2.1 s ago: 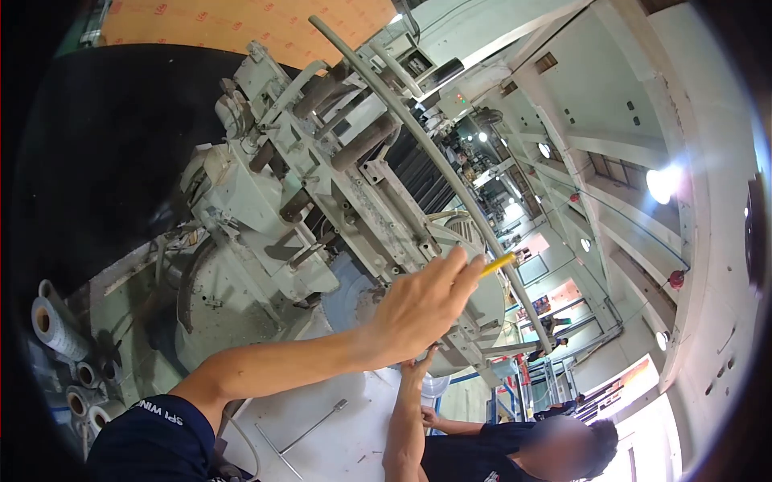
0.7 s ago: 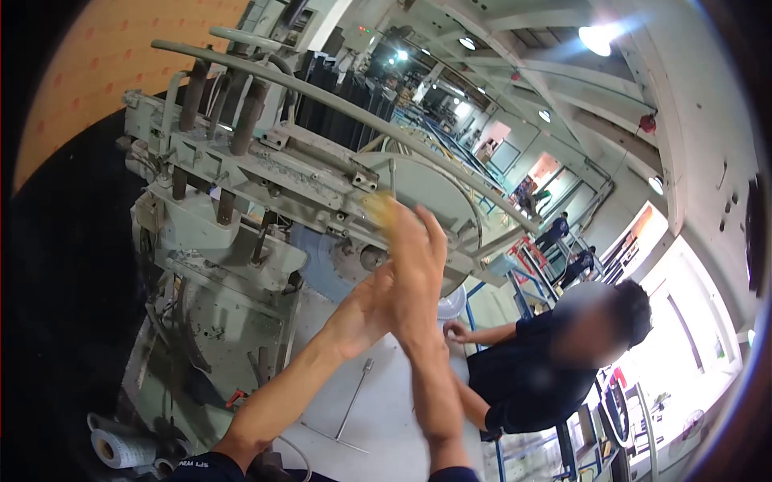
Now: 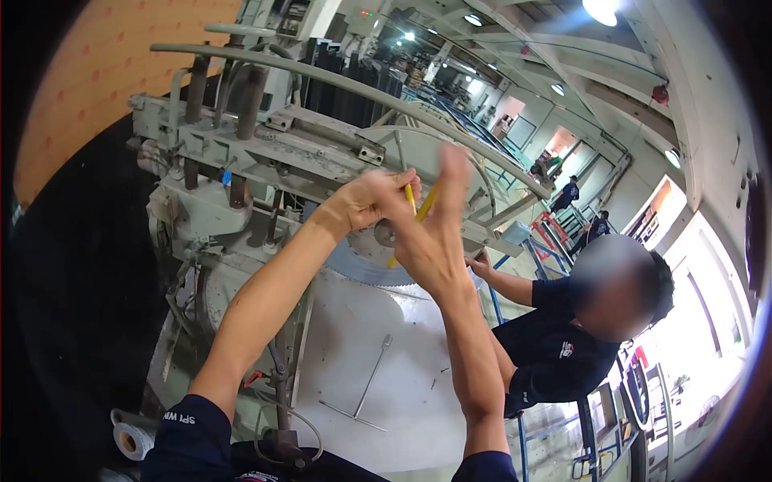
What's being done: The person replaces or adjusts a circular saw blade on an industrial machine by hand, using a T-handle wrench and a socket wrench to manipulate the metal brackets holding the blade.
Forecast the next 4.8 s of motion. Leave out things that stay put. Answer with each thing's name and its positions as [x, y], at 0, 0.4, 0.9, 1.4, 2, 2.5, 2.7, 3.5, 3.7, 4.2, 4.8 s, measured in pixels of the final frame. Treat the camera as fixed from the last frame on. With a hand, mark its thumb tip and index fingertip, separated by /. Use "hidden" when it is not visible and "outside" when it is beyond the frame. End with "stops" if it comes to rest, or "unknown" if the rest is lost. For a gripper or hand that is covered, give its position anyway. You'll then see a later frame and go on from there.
yellow T-handle wrench: [414, 211] [426, 179] [427, 168] [400, 221] [395, 199] [460, 224] [430, 220] [407, 193] [402, 197] [410, 201] [396, 216]
left hand: [409, 175]/[417, 188] [403, 146]/[413, 153] [406, 140]/[417, 148] [402, 163]/[408, 171] [396, 156]/[406, 163] [420, 214]/[465, 195] [393, 223]/[427, 188] [402, 238]/[411, 231] [403, 235]/[415, 223] [402, 228]/[424, 212] [391, 181]/[425, 191]
right hand: [413, 208]/[377, 176] [369, 260]/[361, 235] [402, 178]/[452, 161] [431, 235]/[456, 208] [444, 231]/[405, 210] [427, 231]/[453, 205] [413, 245]/[422, 212] [445, 229]/[449, 217] [451, 234]/[456, 222] [445, 236]/[453, 222] [393, 229]/[408, 210]

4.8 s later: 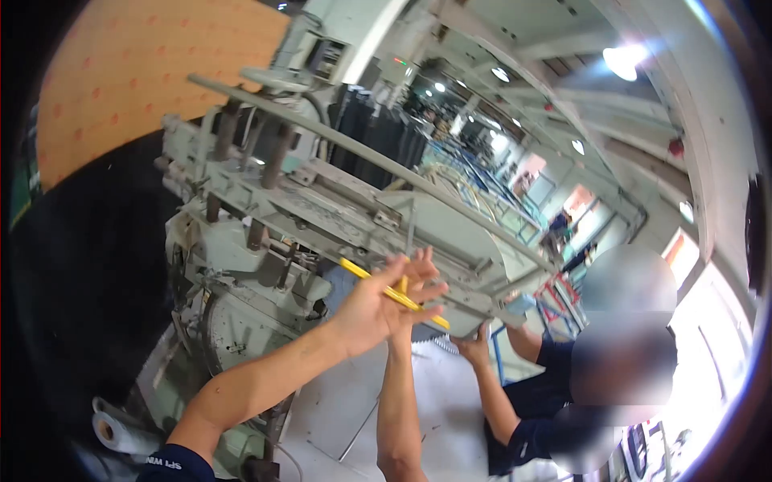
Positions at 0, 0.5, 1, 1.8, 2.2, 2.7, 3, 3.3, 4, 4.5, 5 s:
yellow T-handle wrench: [402, 287] [393, 275] [383, 283] [383, 283] [383, 283] [399, 264] [390, 274] [385, 262] [352, 239] [359, 219] [366, 232]
left hand: [400, 258]/[430, 268] [402, 308]/[384, 272] outside outside outside [451, 332]/[461, 327] [435, 315]/[450, 311] [446, 309]/[471, 268] [419, 270]/[422, 255] [428, 275]/[427, 242] [423, 261]/[441, 253]
right hand: [399, 296]/[416, 278] outside outside [475, 342]/[476, 335] [393, 258]/[388, 252] [396, 231]/[394, 227] [387, 246]/[385, 241] [390, 238]/[386, 233] [429, 341]/[432, 324] [437, 461]/[449, 443] [518, 311]/[505, 291]

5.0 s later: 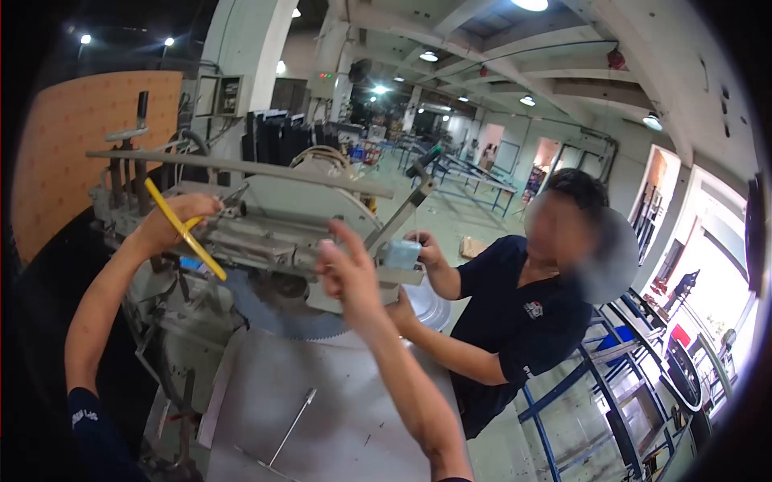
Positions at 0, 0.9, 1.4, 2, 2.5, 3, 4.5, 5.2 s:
yellow T-handle wrench: [193, 223] [199, 233] [202, 239] [199, 242] [181, 207] [203, 220] [195, 243] [179, 244]
left hand: [206, 227]/[209, 213] [203, 218]/[210, 208] [218, 225]/[224, 216] [219, 224]/[223, 215] [182, 241]/[164, 212] [176, 246]/[139, 201] [166, 233]/[176, 219] [180, 241]/[185, 239]
right hand: [321, 254]/[320, 237] [163, 186]/[174, 180] [163, 314]/[181, 306] [198, 265]/[198, 263] [143, 219]/[167, 178] [173, 260]/[164, 239] [216, 225]/[219, 204] [211, 226]/[215, 204]

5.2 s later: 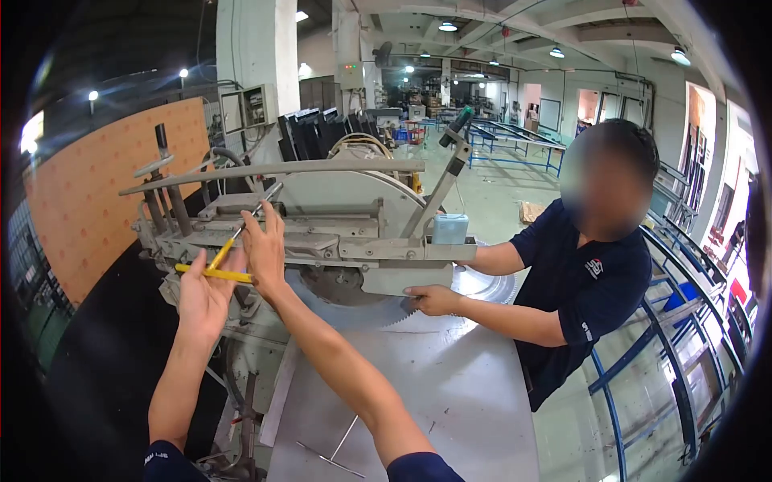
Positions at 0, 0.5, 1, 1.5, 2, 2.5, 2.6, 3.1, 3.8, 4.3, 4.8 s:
yellow T-handle wrench: [222, 255] [238, 240] [231, 253] [234, 249] [237, 251] [237, 245] [244, 245] [230, 242] [246, 388] outside outside
left hand: [212, 252]/[219, 250] [225, 264]/[221, 240] [210, 278]/[203, 265] [206, 260]/[179, 231] [210, 273]/[179, 233] [206, 254]/[215, 236] [215, 256]/[227, 244] [209, 273]/[168, 231] [210, 223]/[211, 215] [272, 195]/[275, 186] [277, 179]/[266, 179]
right hand: [247, 232]/[248, 210] [254, 229]/[256, 210] [256, 227]/[255, 208] [259, 223]/[260, 207] [258, 224]/[258, 206] [257, 219]/[258, 203] [263, 220]/[265, 204] [252, 219]/[255, 203] [237, 328]/[246, 323] outside outside/[459, 479]

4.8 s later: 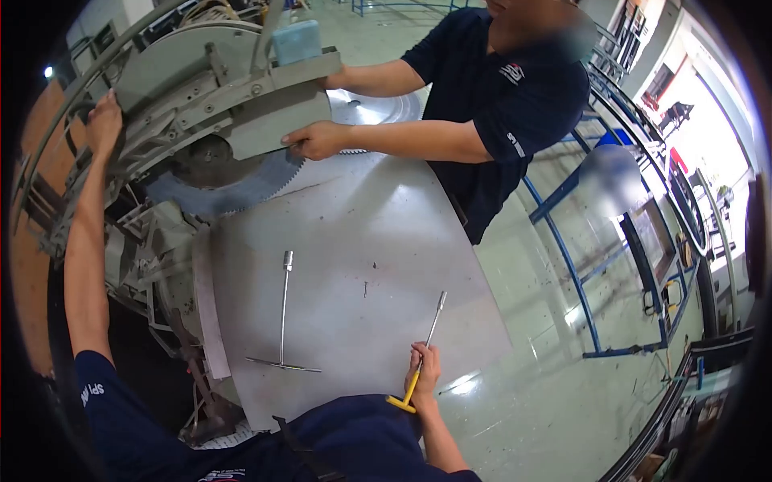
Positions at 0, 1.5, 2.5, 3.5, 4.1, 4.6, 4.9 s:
yellow T-handle wrench: [420, 364] [403, 358] stops
right hand: [416, 352]/[416, 347] [453, 329]/[459, 322] stops

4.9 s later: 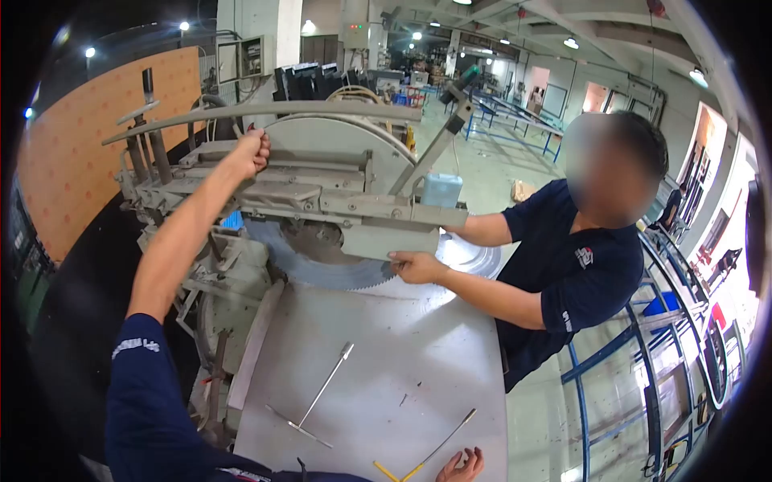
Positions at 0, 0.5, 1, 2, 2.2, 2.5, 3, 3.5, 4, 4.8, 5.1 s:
small metal bolt: [253, 128] [274, 268] [344, 447] hidden hidden hidden hidden hidden hidden hidden hidden
left hand: [264, 129]/[261, 131] [269, 215]/[275, 236] [333, 452]/[335, 442] outside outside outside outside outside [335, 461]/[334, 457] [363, 470]/[366, 463] [368, 469]/[369, 464]
right hand: [462, 450]/[470, 447] [459, 448]/[467, 445] [349, 451]/[346, 443] [394, 447]/[401, 440] [399, 448]/[407, 439] [397, 450]/[403, 447] [386, 440]/[393, 434] [391, 391]/[402, 375] [401, 449]/[397, 436] [427, 463]/[444, 450] [430, 466]/[449, 454]

